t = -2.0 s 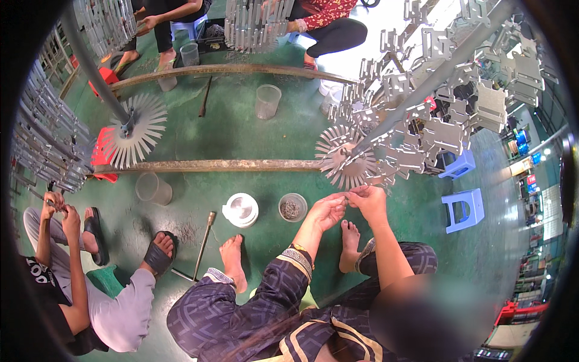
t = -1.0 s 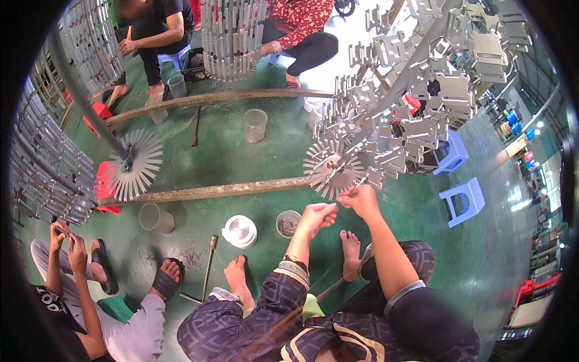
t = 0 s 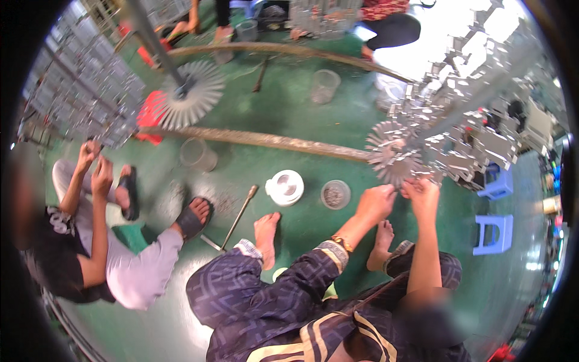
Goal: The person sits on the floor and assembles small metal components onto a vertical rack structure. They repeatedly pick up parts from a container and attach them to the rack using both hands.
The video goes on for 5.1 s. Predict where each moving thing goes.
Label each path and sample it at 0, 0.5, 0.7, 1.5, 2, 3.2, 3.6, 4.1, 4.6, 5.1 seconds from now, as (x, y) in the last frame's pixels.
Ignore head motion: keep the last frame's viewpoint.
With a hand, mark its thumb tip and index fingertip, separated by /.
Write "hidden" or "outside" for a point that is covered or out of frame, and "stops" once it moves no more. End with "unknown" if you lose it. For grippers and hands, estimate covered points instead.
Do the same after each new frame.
hanging rack of flat metal brackets: (448, 118) (454, 121) (454, 122) (444, 135) (465, 126) (478, 111) (476, 107) stops
left hand: (394, 194)/(390, 195) (316, 235)/(315, 235) (292, 234)/(288, 233) (208, 188)/(207, 186) (206, 178)/(206, 182) (378, 188)/(379, 186) (384, 191)/(389, 189) (380, 188)/(384, 186) (380, 185)/(381, 185) (377, 184)/(380, 184)
right hand: (405, 183)/(408, 183) (407, 181)/(409, 180) (410, 180)/(412, 181) (413, 183)/(415, 183) (407, 181)/(408, 183) (400, 181)/(401, 182) (400, 182)/(400, 182) (393, 180)/(395, 181) (387, 184)/(390, 184) (393, 181)/(396, 182)

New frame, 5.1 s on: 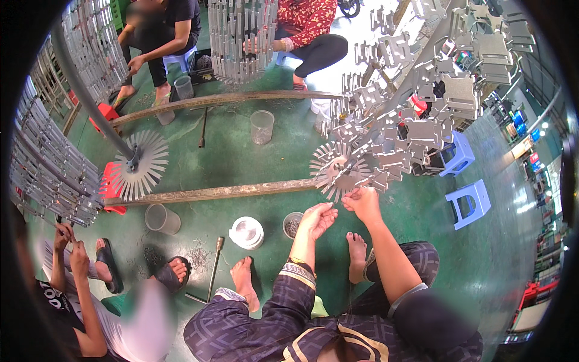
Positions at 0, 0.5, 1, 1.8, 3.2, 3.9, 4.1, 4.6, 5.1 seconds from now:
small wire clip: (333, 205) (334, 197) (336, 198) (340, 197) (343, 198) (343, 199) (343, 199) (342, 196) hidden
left hand: (329, 205)/(333, 204) (331, 196)/(333, 204) (333, 196)/(334, 204) (339, 196)/(338, 201) stops
right hand: (343, 198)/(346, 198) (344, 199)/(347, 197) (343, 199)/(347, 197) (346, 196)/(350, 198) (348, 198)/(351, 199) (347, 199)/(353, 200) (348, 197)/(353, 198) (347, 195)/(351, 197) (346, 192)/(358, 194)

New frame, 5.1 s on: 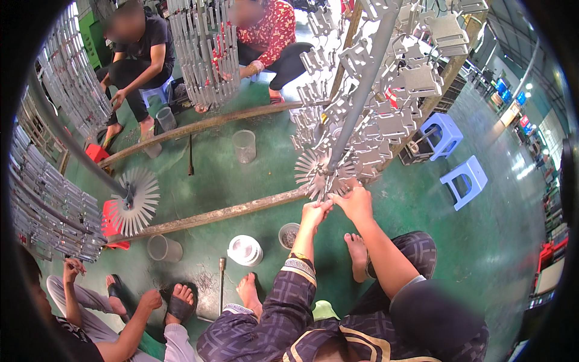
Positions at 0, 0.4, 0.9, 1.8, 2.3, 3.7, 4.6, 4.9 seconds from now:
left hand: (331, 201)/(330, 208) (333, 203)/(330, 208) (333, 203)/(330, 210) (333, 205)/(331, 210) (317, 212)/(303, 212) (292, 173)/(286, 164) (315, 132)/(314, 128) (322, 125)/(316, 116)
right hand: (333, 197)/(346, 196) (345, 186)/(355, 193) (358, 183)/(369, 177) (381, 161)/(380, 139) (405, 176)/(392, 176) (352, 198)/(349, 198) (343, 204)/(346, 205) (341, 202)/(344, 202)

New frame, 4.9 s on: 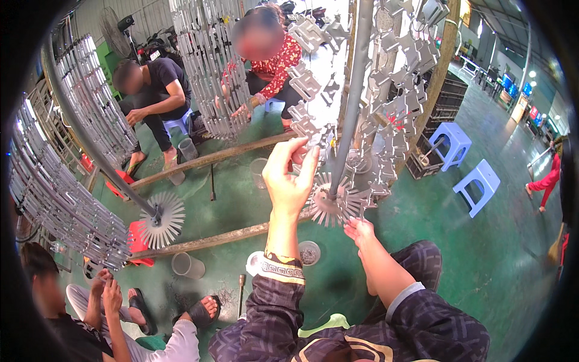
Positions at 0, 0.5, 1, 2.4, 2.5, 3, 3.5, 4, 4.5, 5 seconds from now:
hanging rack of flat metal brackets: (355, 107) (358, 120) (356, 132) (358, 135) (359, 133) (353, 135) (350, 151) (350, 159) (347, 164) (347, 163)
left hand: (310, 149)/(305, 142) (291, 224)/(291, 227) (302, 279)/(302, 280) (309, 298)/(307, 296) (310, 298)/(307, 296) (310, 296)/(309, 294) (251, 305)/(251, 305) (223, 283)/(222, 283) (227, 289)/(224, 287) (244, 302)/(239, 302)
right hand: (350, 218)/(354, 218) (354, 216)/(357, 216) (354, 215)/(355, 216) (335, 215)/(341, 215) (337, 214)/(342, 215) (329, 214)/(331, 217) (330, 214)/(333, 218) (341, 214)/(343, 219) stops

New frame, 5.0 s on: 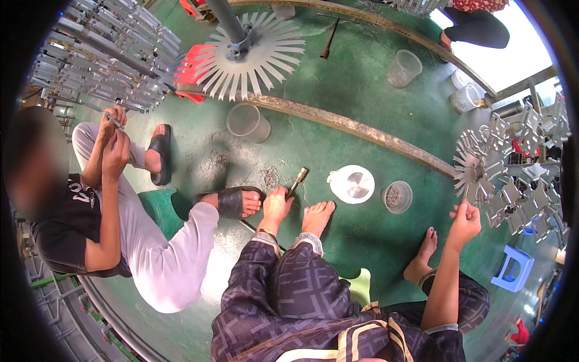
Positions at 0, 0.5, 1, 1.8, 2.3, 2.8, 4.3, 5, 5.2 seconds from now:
hanging rack of flat metal brackets: (514, 170) (513, 171) (507, 170) (507, 174) (509, 171) (509, 170) (543, 167) (551, 165) (550, 162)
small wire clip: hidden hidden hidden hidden hidden hidden (284, 170) (445, 202) (443, 200)
left hand: (291, 198)/(286, 194) (315, 199)/(320, 185) (270, 188)/(270, 187) (283, 170)/(280, 172) (244, 166)/(239, 156) (235, 166)/(234, 166) (288, 174)/(287, 176) (441, 200)/(442, 201) (440, 198)/(441, 199)
right hand: (466, 200)/(462, 206) (467, 200)/(464, 206) (468, 202)/(464, 208) (470, 197)/(467, 203) (472, 197)/(468, 204) (472, 197)/(469, 203) (460, 196)/(456, 197) (454, 202)/(449, 203) (452, 202)/(447, 204)

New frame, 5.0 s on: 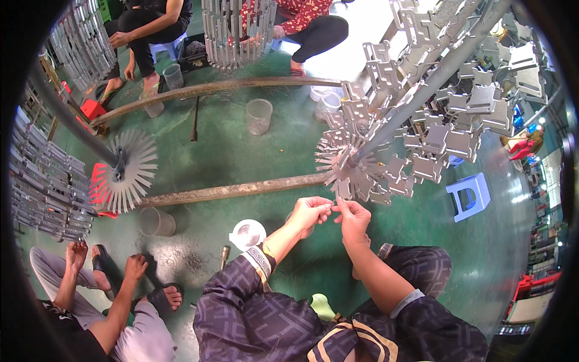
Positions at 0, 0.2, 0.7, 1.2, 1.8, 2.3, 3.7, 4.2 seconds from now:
hanging rack of flat metal brackets: (418, 101) (416, 100) (414, 99) (412, 102) (430, 86) (409, 99) (408, 103) (409, 107)
right hand: (340, 200)/(337, 203) (338, 201)/(335, 206) (336, 204)/(335, 210) (336, 204)/(334, 211) (329, 205)/(336, 203) (332, 207)/(336, 204) (336, 195)/(338, 201) (337, 198)/(341, 201)

